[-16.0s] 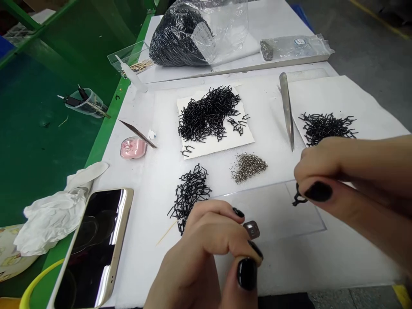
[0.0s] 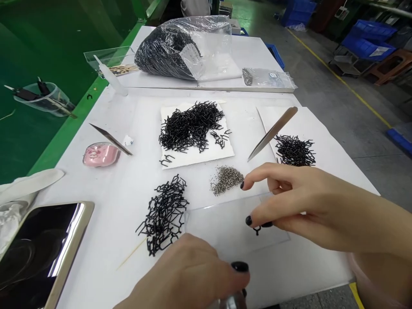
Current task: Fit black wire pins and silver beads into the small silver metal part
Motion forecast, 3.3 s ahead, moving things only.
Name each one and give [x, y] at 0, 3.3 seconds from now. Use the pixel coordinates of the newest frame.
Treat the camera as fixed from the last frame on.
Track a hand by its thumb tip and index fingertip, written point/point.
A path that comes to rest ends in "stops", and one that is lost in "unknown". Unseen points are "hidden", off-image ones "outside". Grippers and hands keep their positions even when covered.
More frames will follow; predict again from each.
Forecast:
right hand: [270, 210]/[254, 228] [269, 306]/outside

